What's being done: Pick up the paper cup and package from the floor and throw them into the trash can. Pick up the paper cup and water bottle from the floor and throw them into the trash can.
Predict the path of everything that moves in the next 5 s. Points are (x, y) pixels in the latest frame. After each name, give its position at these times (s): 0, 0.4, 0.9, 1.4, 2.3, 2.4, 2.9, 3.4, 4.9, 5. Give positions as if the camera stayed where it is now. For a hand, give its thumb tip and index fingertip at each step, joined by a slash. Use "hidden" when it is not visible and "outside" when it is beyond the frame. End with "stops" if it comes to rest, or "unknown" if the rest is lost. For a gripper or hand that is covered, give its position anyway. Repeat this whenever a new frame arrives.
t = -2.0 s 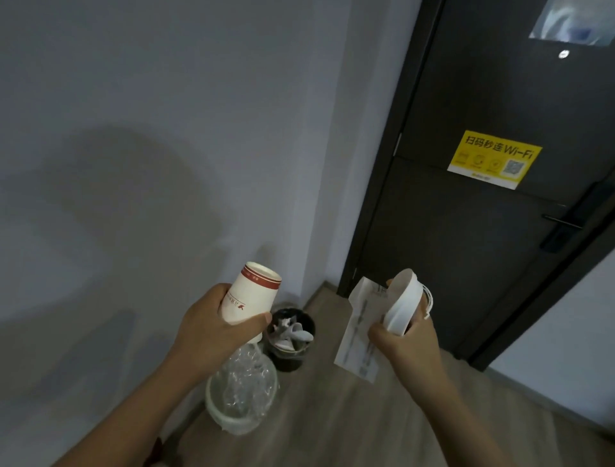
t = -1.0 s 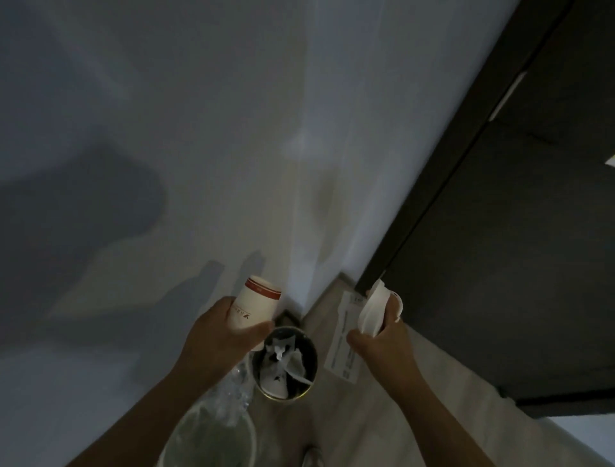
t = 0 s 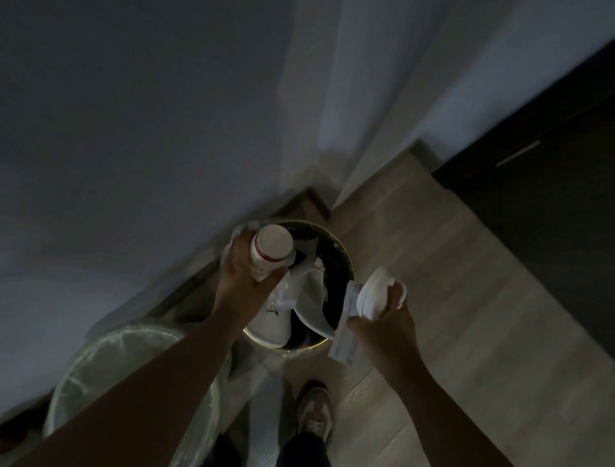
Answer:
white paper cup with red stripe: (270, 251) (274, 265) (275, 256) (275, 256) hidden hidden hidden hidden hidden hidden
crumpled clear plastic bag: (236, 241) (230, 258) (261, 283) (233, 300) hidden hidden hidden hidden hidden hidden
white cup lid with paper package: (365, 304) (335, 281) (322, 288) (312, 305) hidden hidden hidden hidden hidden hidden
left hand: (288, 270)/(260, 229) (279, 289)/(255, 249) (260, 291)/(254, 272) (213, 307)/(209, 279) unknown
right hand: (345, 321)/(377, 284) (320, 302)/(347, 264) (305, 305)/(335, 275) (301, 321)/(318, 290) unknown

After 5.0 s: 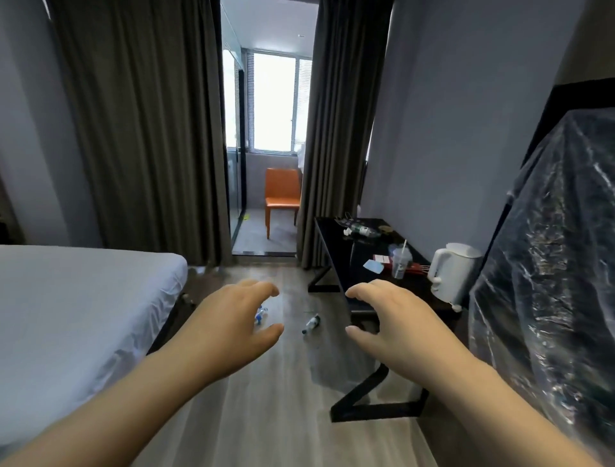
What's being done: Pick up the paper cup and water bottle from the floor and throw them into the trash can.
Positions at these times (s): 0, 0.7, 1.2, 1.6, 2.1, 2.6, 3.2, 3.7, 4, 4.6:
left hand: (286, 319)/(283, 286) (267, 235)/(265, 224) (250, 230)/(247, 225) (237, 227)/(236, 225) (231, 225)/(228, 225) (222, 233)/(219, 234) (212, 270)/(209, 271) (215, 313)/(212, 311) (215, 317)/(213, 314) (210, 329)/(208, 323)
right hand: (348, 318)/(345, 294) (294, 236)/(292, 224) (271, 226)/(269, 219) (255, 224)/(254, 220) (249, 219)/(247, 217) (239, 227)/(239, 227) (231, 264)/(232, 263) (230, 305)/(229, 303) (233, 310)/(231, 309) (235, 317)/(232, 315)

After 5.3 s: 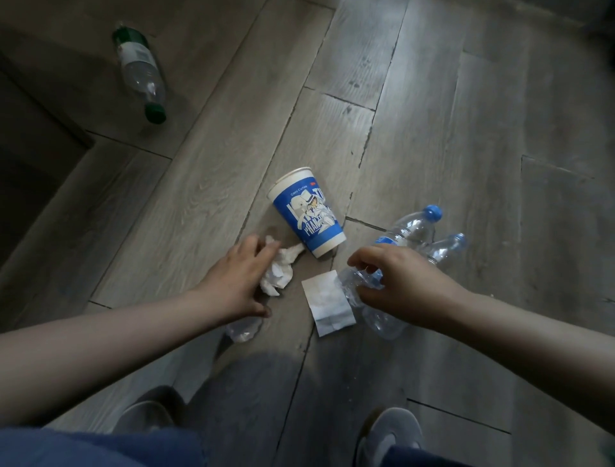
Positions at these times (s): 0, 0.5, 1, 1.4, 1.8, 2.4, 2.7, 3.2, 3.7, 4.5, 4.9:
blue and white paper cup: (308, 212) (308, 212) (308, 212) (308, 212) (308, 212) (308, 212) (308, 212) (308, 212) (317, 217) (309, 226) (330, 229)
crumpled white tissue: (279, 267) (281, 268) (281, 268) (281, 268) (281, 257) (293, 269) (285, 271) (284, 189) (292, 189) (274, 188) (318, 153)
small clear plastic wrapper: (244, 327) (224, 336) (228, 314) (258, 245) (260, 246) hidden hidden hidden hidden hidden hidden
flat white paper napkin: (329, 302) (329, 302) (329, 302) (326, 301) (291, 301) (287, 299) (282, 300) (298, 209) (305, 216) (305, 215) (351, 188)
clear water bottle with blue cap and label: (392, 246) (392, 246) (392, 246) (392, 246) (392, 246) (392, 246) (392, 246) (392, 246) (399, 242) (385, 225) (442, 216)
left hand: (275, 315)/(279, 240) (251, 344)/(228, 285) (244, 295)/(225, 298) (275, 259)/(260, 223) (290, 283)/(266, 217) (292, 290)/(287, 253) (286, 289)/(275, 272) (293, 212)/(284, 196) (297, 205)/(286, 195) (295, 205)/(274, 209) (335, 178)/(304, 186)
right hand: (355, 283)/(344, 258) (342, 278)/(332, 252) (329, 307)/(320, 285) (331, 311)/(339, 279) (324, 298)/(318, 262) (339, 280)/(334, 257) (339, 280)/(334, 254) (360, 251)/(357, 230) (396, 221)/(422, 205) (369, 216)/(424, 189) (430, 199)/(476, 179)

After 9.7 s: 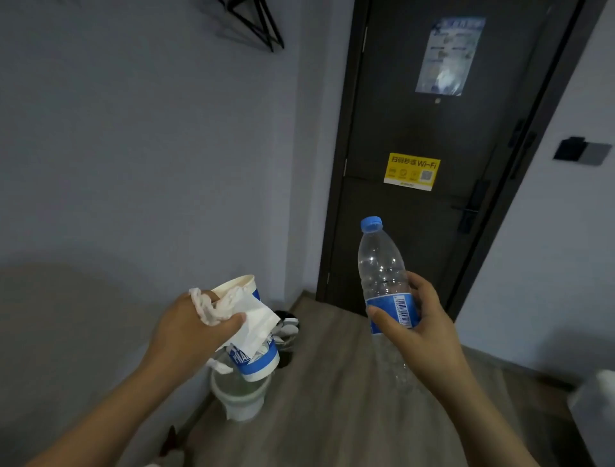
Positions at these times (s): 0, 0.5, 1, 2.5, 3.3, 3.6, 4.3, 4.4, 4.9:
blue and white paper cup: (247, 329) (262, 276) (229, 292) (258, 319) (282, 295) (281, 310) (277, 305) stops
crumpled white tissue: (213, 306) (243, 263) (216, 289) (249, 322) (280, 302) (283, 317) stops
flat white paper napkin: (252, 324) (265, 274) (231, 295) (259, 324) (285, 303) (285, 319) stops
clear water bottle with blue cap and label: (388, 302) (339, 263) (279, 292) hidden hidden hidden hidden hidden (257, 308)
left hand: (241, 316)/(218, 329) (261, 265)/(251, 266) (227, 289)/(220, 291) (256, 318)/(246, 321) (283, 302)/(278, 300) (282, 314)/(278, 314) (277, 320)/(273, 317) (278, 319)/(273, 317) (267, 292)/(265, 291)
right hand: (372, 313)/(404, 272) (329, 263)/(340, 245) (273, 295)/(281, 290) (285, 329)/(288, 327) (311, 325)/(313, 324) (312, 331)/(314, 330) (301, 324)/(302, 323) (300, 322)/(302, 321) (289, 289)/(288, 286)

